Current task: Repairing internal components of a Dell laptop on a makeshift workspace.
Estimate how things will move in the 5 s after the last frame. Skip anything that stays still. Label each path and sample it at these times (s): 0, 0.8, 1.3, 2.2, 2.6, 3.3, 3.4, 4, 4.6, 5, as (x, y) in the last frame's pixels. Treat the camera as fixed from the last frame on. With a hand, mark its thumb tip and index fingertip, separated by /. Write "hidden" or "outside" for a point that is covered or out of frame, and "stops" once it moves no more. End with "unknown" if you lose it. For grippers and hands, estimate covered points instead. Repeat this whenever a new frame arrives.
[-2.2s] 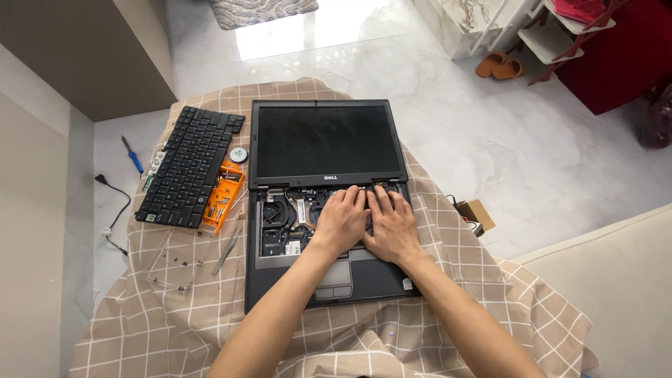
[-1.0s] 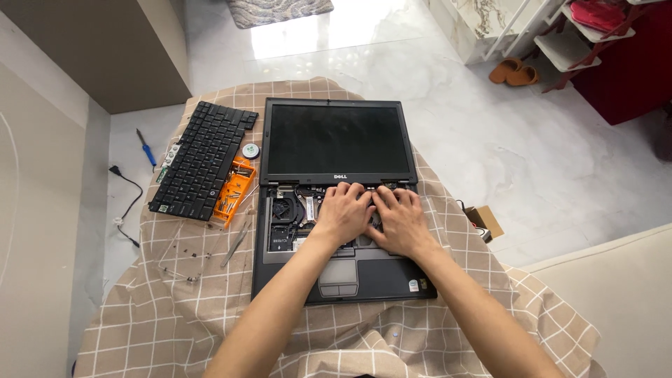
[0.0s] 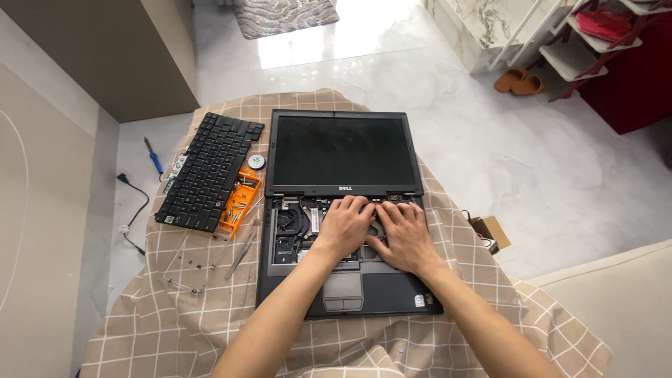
left hand: (373, 217)/(372, 205) (357, 222)/(371, 206) (332, 208)/(351, 202) (278, 187)/(268, 168) (277, 191)/(269, 180) (280, 188)/(262, 158) (280, 187)/(261, 156) (275, 192)/(258, 172) (272, 194)/(264, 179) (269, 75)/(251, 54)
right hand: (364, 239)/(377, 205) (363, 240)/(375, 206) (363, 235)/(373, 206) (419, 187)/(421, 170) (415, 191)/(410, 175) (417, 192)/(422, 169) (415, 193)/(423, 170) (414, 194)/(428, 180) (421, 193)/(426, 184) (420, 194)/(425, 184)

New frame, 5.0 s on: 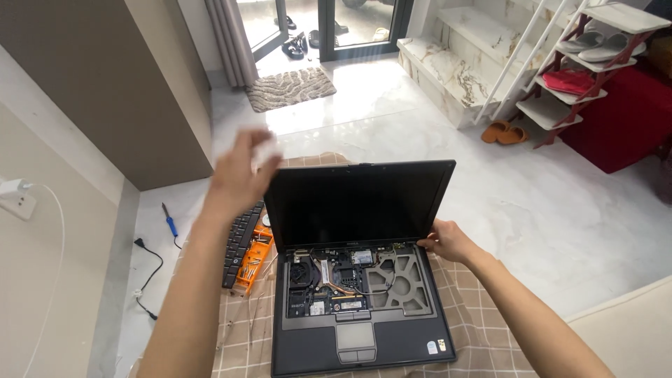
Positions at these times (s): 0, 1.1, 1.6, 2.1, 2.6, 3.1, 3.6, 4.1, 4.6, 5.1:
left hand: (283, 154)/(267, 137) (327, 145)/(308, 174) (322, 152)/(308, 170) (321, 151)/(307, 167) (322, 151)/(308, 168) (322, 151)/(307, 164) (304, 272)/(298, 248) (355, 311)/(351, 287) (362, 311)/(354, 287) (366, 308)/(351, 288)
right hand: (423, 244)/(427, 234) (468, 171)/(478, 155) (388, 133)/(406, 145) (396, 126)/(399, 148) (393, 131)/(400, 151) (393, 139)/(402, 156) (397, 146)/(407, 159) (396, 147)/(404, 159) (392, 148)/(405, 159) (393, 150)/(402, 165)

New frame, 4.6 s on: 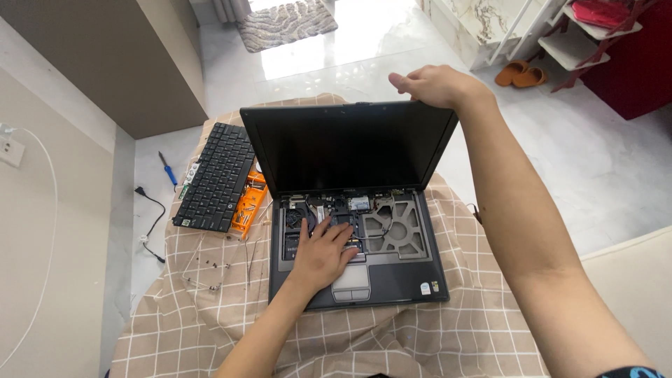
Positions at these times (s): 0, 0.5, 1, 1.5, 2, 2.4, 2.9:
left hand: (356, 250)/(349, 227) (359, 246)/(345, 229) (208, 229)/(199, 223) (186, 210)/(166, 216) (333, 267)/(324, 234) (334, 261)/(320, 222) (334, 257)/(320, 218)
right hand: (390, 76)/(405, 92) (391, 80)/(402, 99) (392, 78)/(405, 96) (389, 69)/(402, 92) (382, 96)/(386, 86) (371, 74)/(392, 74) (359, 119)/(376, 101)

